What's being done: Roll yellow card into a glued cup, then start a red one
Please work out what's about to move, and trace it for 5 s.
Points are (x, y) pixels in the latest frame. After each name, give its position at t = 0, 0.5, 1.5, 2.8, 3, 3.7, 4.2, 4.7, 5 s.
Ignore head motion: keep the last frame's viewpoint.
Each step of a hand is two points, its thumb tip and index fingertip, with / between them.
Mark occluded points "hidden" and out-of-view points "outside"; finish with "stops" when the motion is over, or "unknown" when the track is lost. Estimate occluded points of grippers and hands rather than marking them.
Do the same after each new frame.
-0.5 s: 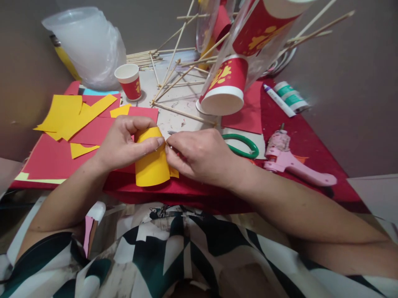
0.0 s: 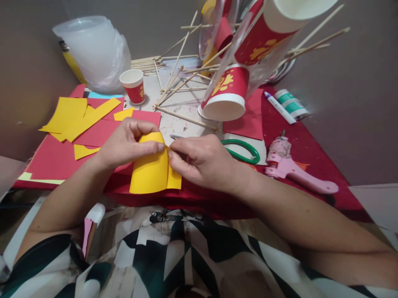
rolled yellow card tube: (154, 165) (152, 167) (151, 170) (150, 171) (151, 173) (149, 181) (145, 182) (147, 181) (146, 185)
left hand: (165, 148)/(157, 152) (163, 149)/(158, 153) (165, 155)/(161, 157) (163, 158)/(158, 160) (163, 160)/(157, 161) (163, 164)/(160, 166) (160, 170)/(154, 170) (158, 168)/(153, 171) (158, 169)/(158, 172)
right hand: (172, 154)/(176, 163) (172, 157)/(176, 166) (169, 157)/(173, 166) (170, 159)/(177, 169) (170, 160)/(178, 169) (172, 166)/(178, 178) (167, 166)/(179, 177) (168, 164)/(180, 177) (168, 167)/(182, 180)

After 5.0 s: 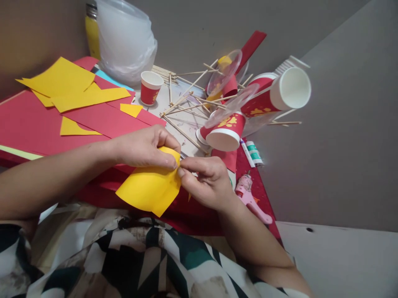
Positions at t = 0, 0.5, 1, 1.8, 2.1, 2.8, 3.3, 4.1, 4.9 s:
rolled yellow card tube: (152, 184) (172, 150) (176, 124) (186, 126) (191, 127) (189, 123) (188, 125) (189, 126) (191, 117)
left hand: (170, 171)/(174, 174) (179, 124)/(175, 130) (171, 109)/(161, 113) (178, 119)/(169, 122) (181, 123)/(179, 125) (182, 118)/(176, 114) (183, 121)/(177, 117) (183, 122)/(178, 116) (163, 78)/(166, 101)
right hand: (178, 172)/(187, 187) (223, 143)/(208, 152) (212, 128)/(199, 147) (201, 139)/(205, 156) (202, 138)/(200, 150) (210, 131)/(200, 162) (198, 140)/(196, 159) (201, 137)/(202, 161) (202, 135)/(201, 155)

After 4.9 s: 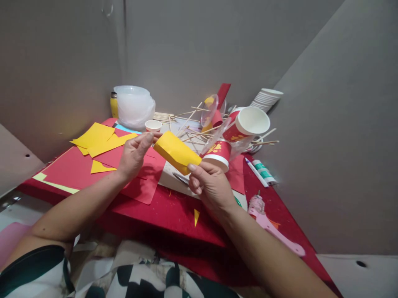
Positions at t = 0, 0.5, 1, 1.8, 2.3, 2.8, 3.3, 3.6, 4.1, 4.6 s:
rolled yellow card tube: (178, 153) (174, 155) (179, 158) (180, 158) (185, 154) (195, 151) (201, 141) (210, 136) (218, 135) (206, 134)
left hand: (154, 136)/(161, 144) (169, 156)/(169, 150) (172, 158)/(172, 153) (168, 149)/(167, 151) (149, 128)/(156, 129) (153, 141)/(159, 131) (179, 166)/(178, 132) (191, 159)/(184, 141) (206, 163)/(203, 170) (194, 155)/(190, 158)
right hand: (188, 164)/(193, 180) (181, 169)/(186, 181) (182, 168)/(186, 180) (180, 169)/(181, 178) (184, 175)/(187, 186) (190, 173)/(191, 179) (210, 159)/(203, 178) (220, 153)/(212, 168) (230, 151)/(222, 180) (214, 157)/(202, 172)

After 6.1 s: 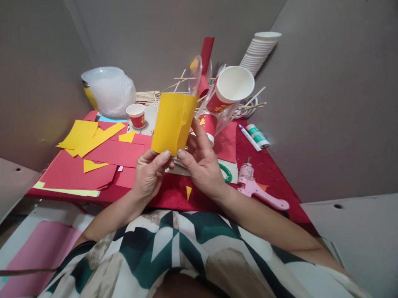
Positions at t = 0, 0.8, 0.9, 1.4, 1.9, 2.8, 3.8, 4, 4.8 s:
rolled yellow card tube: (173, 124) (170, 145) (171, 147) (165, 155) (164, 154) (163, 149) (170, 151) (168, 154) (151, 153)
left hand: (171, 152)/(168, 153) (162, 151)/(158, 155) (164, 154)/(159, 160) (165, 160)/(161, 164) (165, 164)/(164, 164) (150, 160)/(145, 155) (158, 166)/(156, 168) (154, 163)/(150, 168) (136, 162)/(136, 167)
right hand: (177, 150)/(189, 113) (179, 158)/(169, 146) (174, 161)/(166, 152) (169, 165)/(168, 167) (169, 163)/(169, 163) (178, 152)/(192, 116) (174, 160)/(189, 123) (177, 158)/(190, 125) (185, 158)/(191, 134)

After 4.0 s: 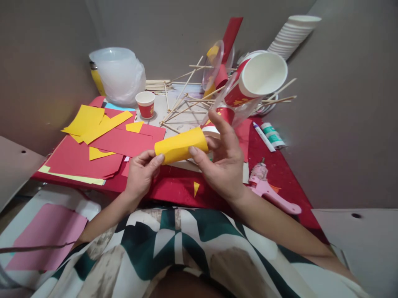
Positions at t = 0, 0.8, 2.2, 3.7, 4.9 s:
rolled yellow card tube: (181, 146) (161, 144) (185, 173) (167, 169) (170, 157)
left hand: (165, 154)/(159, 160) (145, 152)/(144, 158) (155, 169)/(153, 152) (163, 158)/(163, 160) (169, 154)/(162, 156)
right hand: (191, 151)/(212, 115) (202, 152)/(213, 124) (188, 168)/(179, 158) (186, 164)/(184, 171) (172, 161)/(172, 155)

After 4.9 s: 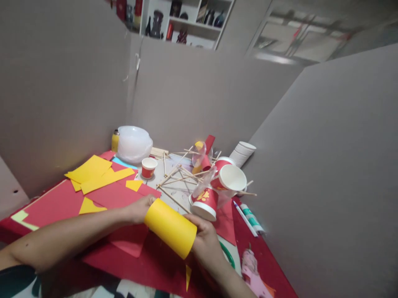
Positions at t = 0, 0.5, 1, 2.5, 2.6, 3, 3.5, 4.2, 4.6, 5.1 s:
rolled yellow card tube: (170, 228) (182, 231) (180, 229) (179, 232) (179, 231) (174, 221) (163, 193) (176, 223) (181, 228) (172, 204)
left hand: (171, 225)/(162, 225) (175, 229)/(174, 222) (175, 225)/(171, 222) (169, 223)/(165, 224) (171, 224)/(168, 222) (172, 216)/(169, 214) (165, 192)/(166, 196) (173, 219)/(165, 214) (176, 225)/(170, 220) (160, 203)/(169, 194)
right hand: (172, 233)/(171, 225) (179, 237)/(180, 229) (178, 235)/(179, 226) unknown

